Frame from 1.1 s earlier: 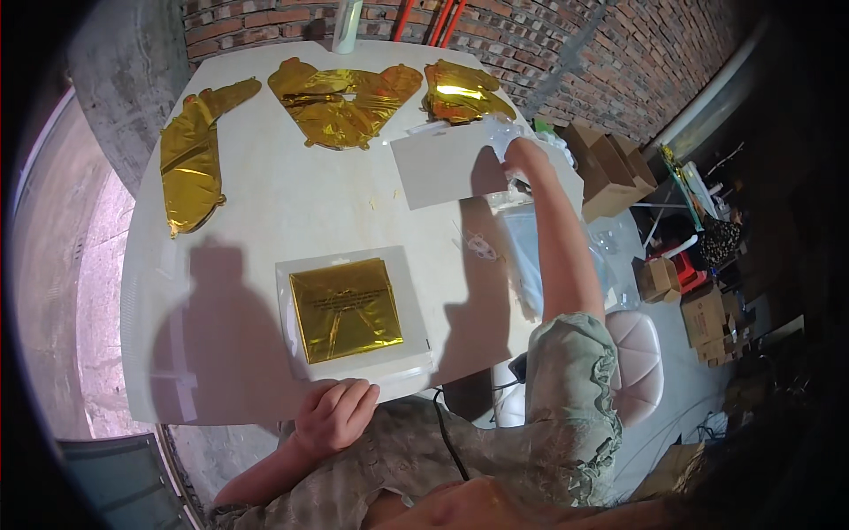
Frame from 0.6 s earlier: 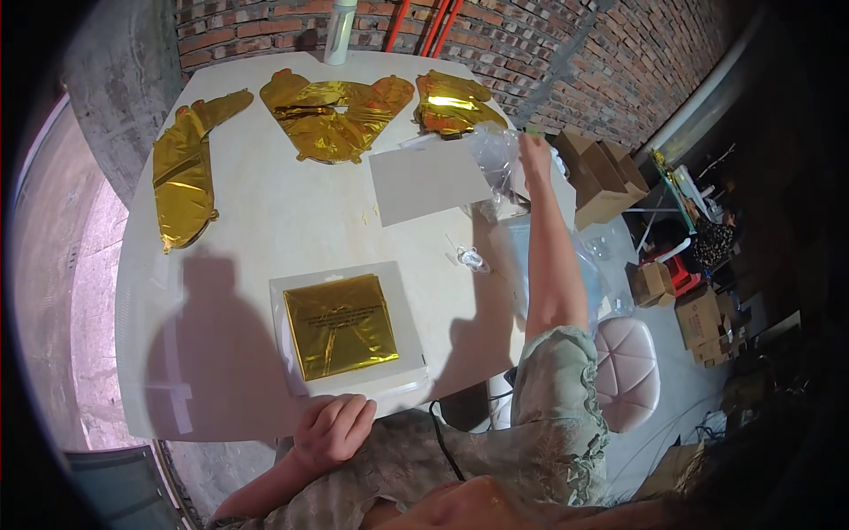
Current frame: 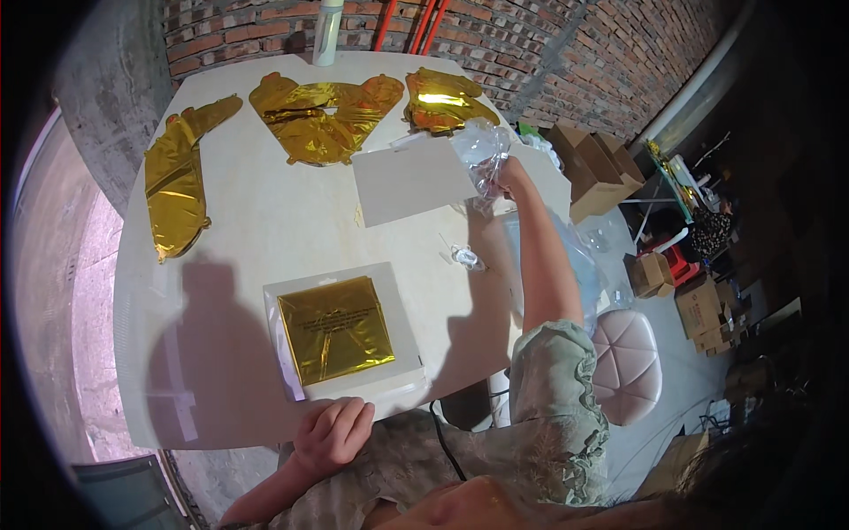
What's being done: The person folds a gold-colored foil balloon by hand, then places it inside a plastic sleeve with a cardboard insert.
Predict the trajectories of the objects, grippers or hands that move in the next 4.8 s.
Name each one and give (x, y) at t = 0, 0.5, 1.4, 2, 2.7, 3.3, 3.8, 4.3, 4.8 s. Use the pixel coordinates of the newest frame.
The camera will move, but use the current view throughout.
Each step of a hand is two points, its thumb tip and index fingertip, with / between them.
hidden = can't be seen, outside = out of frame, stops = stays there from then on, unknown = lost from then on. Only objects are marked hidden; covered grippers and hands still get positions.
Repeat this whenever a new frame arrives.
thin translucent straw: hidden hidden (386, 369) (389, 347) (391, 321) hidden hidden hidden hidden
left hand: (361, 420)/(366, 408) (370, 423)/(367, 405) (361, 378)/(359, 367) (336, 334)/(340, 307) (338, 353)/(347, 317) (273, 278)/(278, 259) (273, 281)/(280, 264) (307, 367)/(299, 305) (316, 378)/(305, 309)
right hand: (480, 167)/(478, 167) (495, 185)/(504, 181) (431, 384)/(421, 369) (410, 366)/(412, 352) (419, 354)/(416, 340) (419, 346)/(410, 332) (419, 342)/(416, 329) (401, 365)/(406, 345) (402, 372)/(408, 325)

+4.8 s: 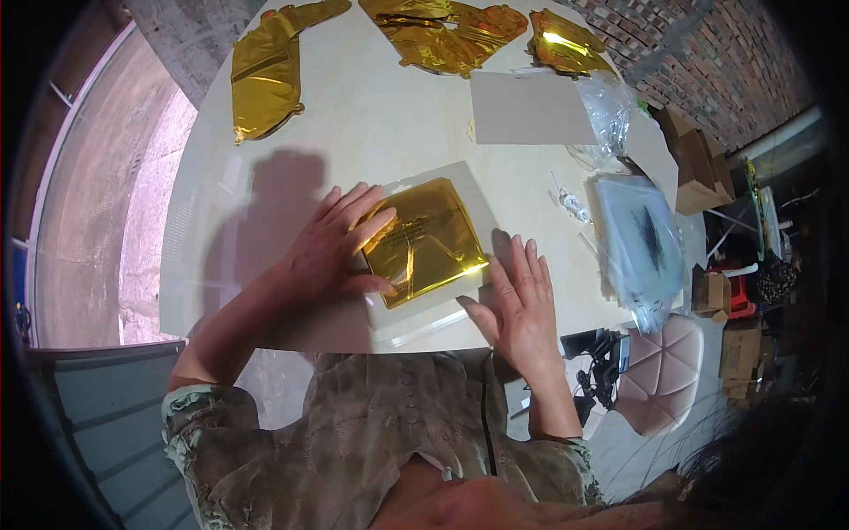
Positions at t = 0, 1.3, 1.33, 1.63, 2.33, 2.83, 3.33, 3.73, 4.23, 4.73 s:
clear sleeve with folded gold balloon and cardboard insert: (419, 244) (415, 244) (416, 245) (415, 246) (421, 248) (426, 260) (429, 286) (431, 279) (414, 285) (427, 296)
thin adhesive backing strip: hidden (438, 325) (438, 325) (449, 321) (522, 412) hidden hidden hidden hidden hidden
left hand: (383, 291)/(393, 214) (445, 294)/(473, 253) (444, 293)/(472, 252) (448, 294)/(473, 251) (449, 299)/(475, 256) (396, 352)/(413, 306) (366, 353)/(370, 345) (357, 335)/(354, 324) (389, 358)/(409, 337) (424, 370)/(447, 347)
right hand: (476, 306)/(498, 258) (488, 306)/(493, 300) (487, 306)/(493, 302) (485, 311)/(491, 301) (519, 430)/(519, 435) (502, 353)/(516, 303) (501, 340)/(504, 328) (499, 326)/(519, 327) (532, 335)/(549, 334) (493, 348)/(470, 366)

